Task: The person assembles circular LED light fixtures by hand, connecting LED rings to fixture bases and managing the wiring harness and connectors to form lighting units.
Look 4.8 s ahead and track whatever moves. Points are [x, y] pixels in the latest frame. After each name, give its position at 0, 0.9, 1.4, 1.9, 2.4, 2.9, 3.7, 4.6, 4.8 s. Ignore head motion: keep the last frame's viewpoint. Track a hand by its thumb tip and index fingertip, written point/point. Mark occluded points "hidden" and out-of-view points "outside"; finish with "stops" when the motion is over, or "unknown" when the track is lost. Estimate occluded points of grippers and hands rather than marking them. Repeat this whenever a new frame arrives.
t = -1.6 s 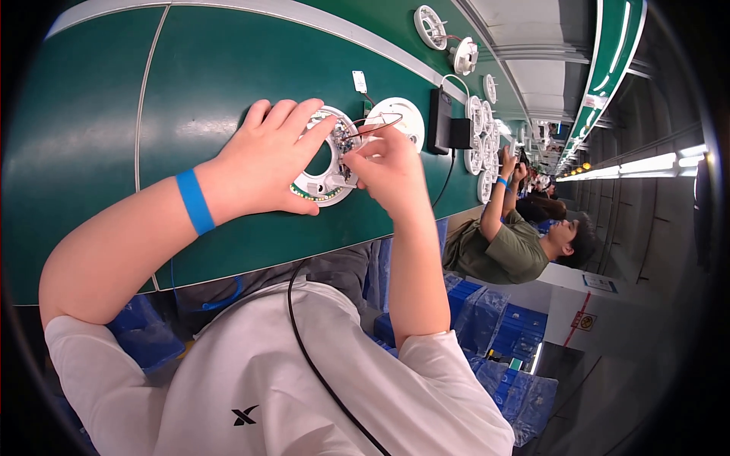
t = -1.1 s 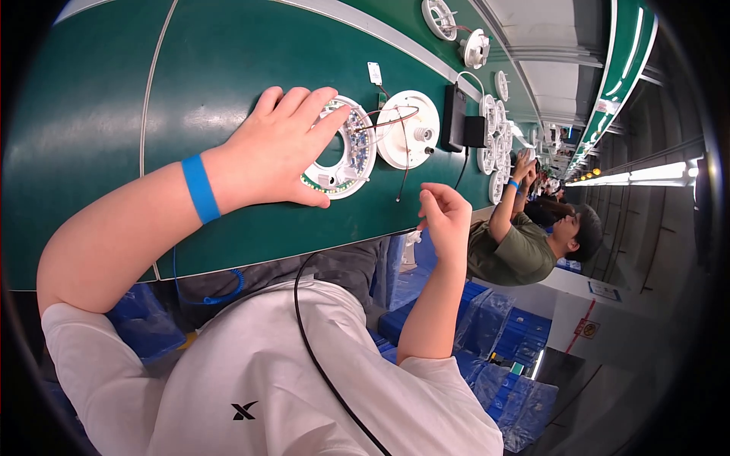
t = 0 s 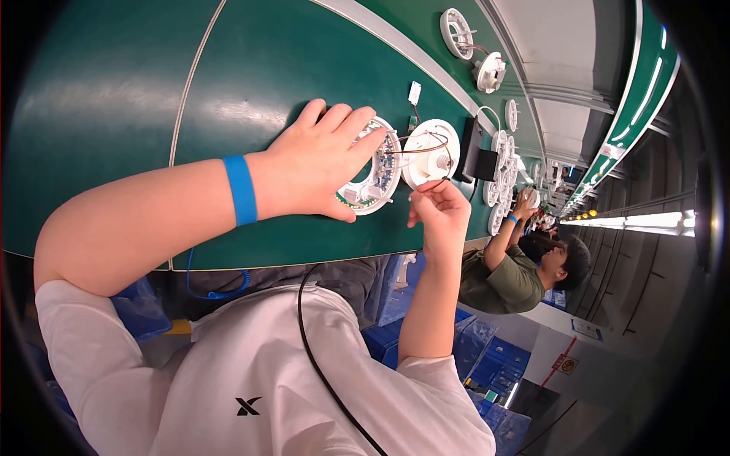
white LED ring with circuit board: [360, 165] [364, 168] [363, 170] [368, 168] [453, 195] [478, 117] outside outside outside
white round fixture base with wires: [431, 154] [431, 154] [431, 154] [431, 154] [420, 144] [418, 107] outside outside outside
left hand: [342, 206]/[377, 132] [347, 203]/[382, 132] [345, 204]/[379, 134] [334, 206]/[378, 129] [316, 151]/[310, 120] [285, 50]/[275, 54] unknown
right hand: [411, 198]/[413, 194] [389, 177]/[395, 177] [386, 176]/[389, 175] [375, 175]/[380, 167] [426, 169]/[424, 164] [395, 130]/[402, 124] outside [376, 69]/[374, 65] [398, 127]/[396, 122]

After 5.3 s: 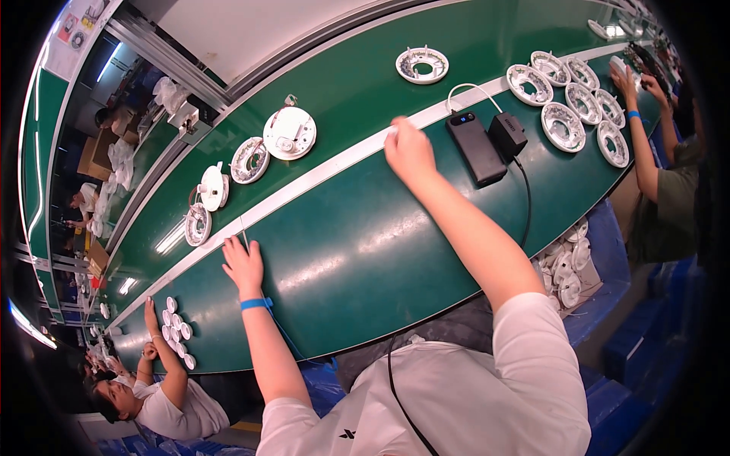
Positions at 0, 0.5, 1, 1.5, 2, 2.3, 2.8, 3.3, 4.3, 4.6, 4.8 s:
white LED ring with circuit board: [422, 65] [415, 64] [359, 134] [394, 226] [421, 225] [422, 224] [417, 223] [418, 223] [420, 226] stops
left hand: [255, 243]/[231, 236] [298, 259]/[268, 240] [295, 254]/[278, 242] [373, 267]/[366, 242] [408, 272]/[405, 242] [411, 269]/[414, 242] [403, 270]/[410, 248] [410, 272]/[411, 256] [420, 270]/[419, 253] [423, 272]/[421, 248] [428, 269]/[428, 240]
right hand: [392, 135]/[397, 125] [407, 72]/[412, 76] [385, 135]/[383, 132] [384, 199]/[375, 191] [390, 210]/[384, 202] [391, 204]/[386, 199] [393, 197]/[389, 196] [400, 196]/[393, 193] [413, 195]/[415, 197] stops

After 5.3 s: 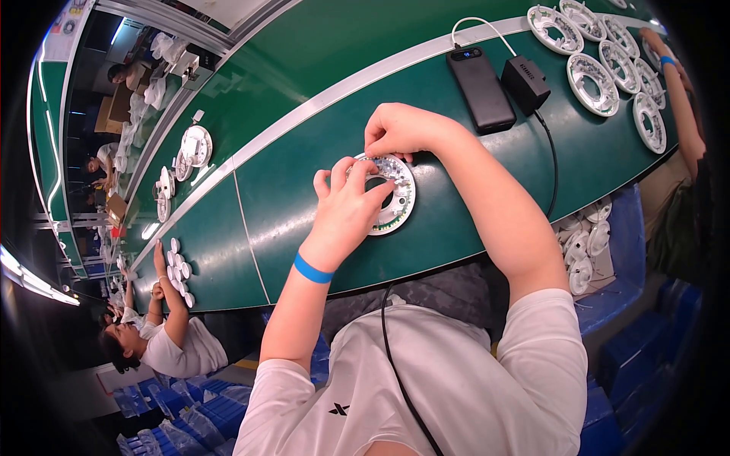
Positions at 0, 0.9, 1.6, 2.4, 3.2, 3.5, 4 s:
white LED ring with circuit board: [378, 194] [363, 185] [362, 178] [372, 174] stops
white round fixture base with wires: hidden hidden [552, 287] [571, 297] [570, 316] [585, 318] [596, 330]
left hand: [377, 201]/[392, 190] [337, 209]/[311, 168] [366, 225]/[324, 149] [367, 206]/[348, 128] [367, 201]/[350, 132] stops
right hand: [373, 154]/[378, 156] [499, 193]/[493, 168] [556, 288]/[557, 293] [577, 303]/[578, 302] [580, 323]/[580, 319] [591, 324]/[589, 317] [602, 342]/[608, 320]

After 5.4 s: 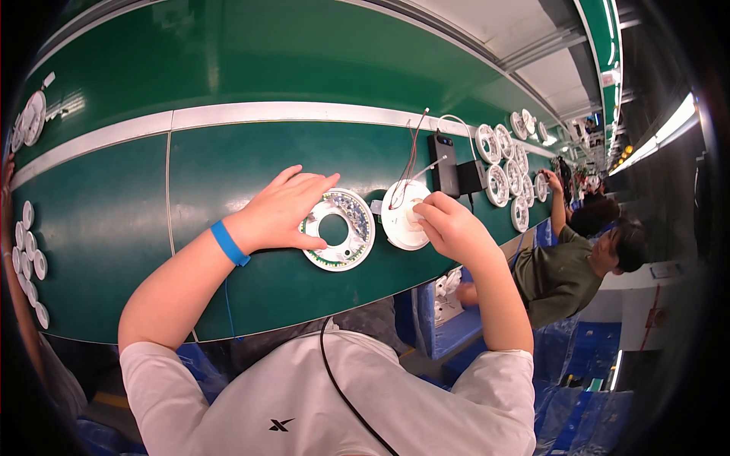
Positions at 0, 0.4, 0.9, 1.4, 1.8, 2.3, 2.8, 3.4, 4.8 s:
left hand: [320, 245]/[336, 177] [323, 246]/[340, 179] [324, 244]/[341, 179] [325, 242]/[340, 177] [327, 241]/[341, 177] [326, 242]/[341, 177] [327, 242]/[341, 178] [329, 239]/[342, 179] [337, 228]/[350, 168]
right hand: [426, 222]/[420, 213] [439, 215]/[437, 197] [438, 191]/[431, 184] [433, 198]/[425, 187] [434, 196]/[431, 184] [430, 206]/[433, 207] [441, 201]/[428, 200] [401, 201]/[400, 203] [375, 202]/[383, 202]

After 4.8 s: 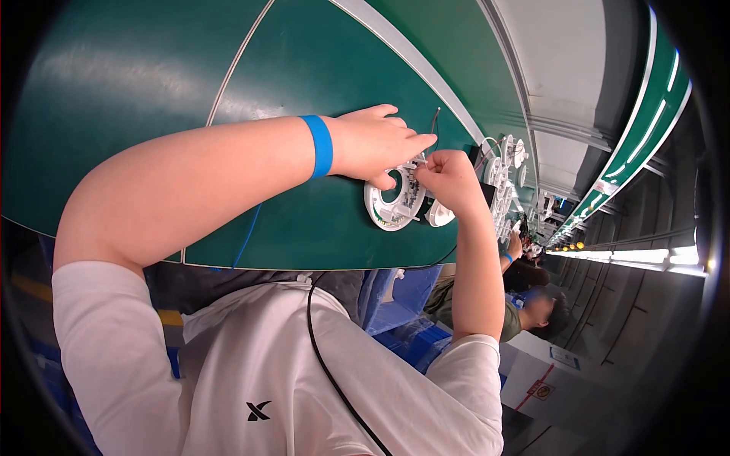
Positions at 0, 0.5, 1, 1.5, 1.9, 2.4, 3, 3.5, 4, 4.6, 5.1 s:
white round fixture base with wires: [440, 209] [438, 207] [439, 204] [450, 196] [450, 196] [456, 187] [457, 186] [459, 187] [462, 188] [445, 198] [445, 198]
right hand: [420, 175]/[426, 179] [416, 173]/[424, 176] [420, 172]/[419, 174] [468, 178]/[467, 159] [491, 185]/[481, 166] [415, 193]/[415, 195] [415, 193]/[416, 194] [413, 191]/[417, 195] [413, 190]/[417, 193] [451, 138]/[456, 130] [415, 113]/[422, 107]

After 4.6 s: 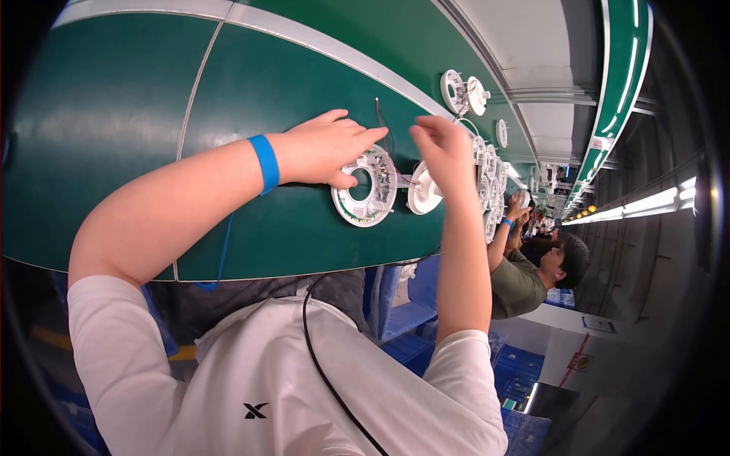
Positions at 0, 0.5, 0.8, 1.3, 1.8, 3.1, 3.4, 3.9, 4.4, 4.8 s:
white round fixture base with wires: [424, 188] [424, 188] [424, 188] [429, 185] [433, 175] stops
right hand: [413, 131]/[419, 122] [376, 115]/[383, 108] [388, 108]/[385, 105] [491, 128]/[482, 128] [408, 183]/[409, 188] [397, 202]/[400, 208] [393, 196]/[396, 203] stops

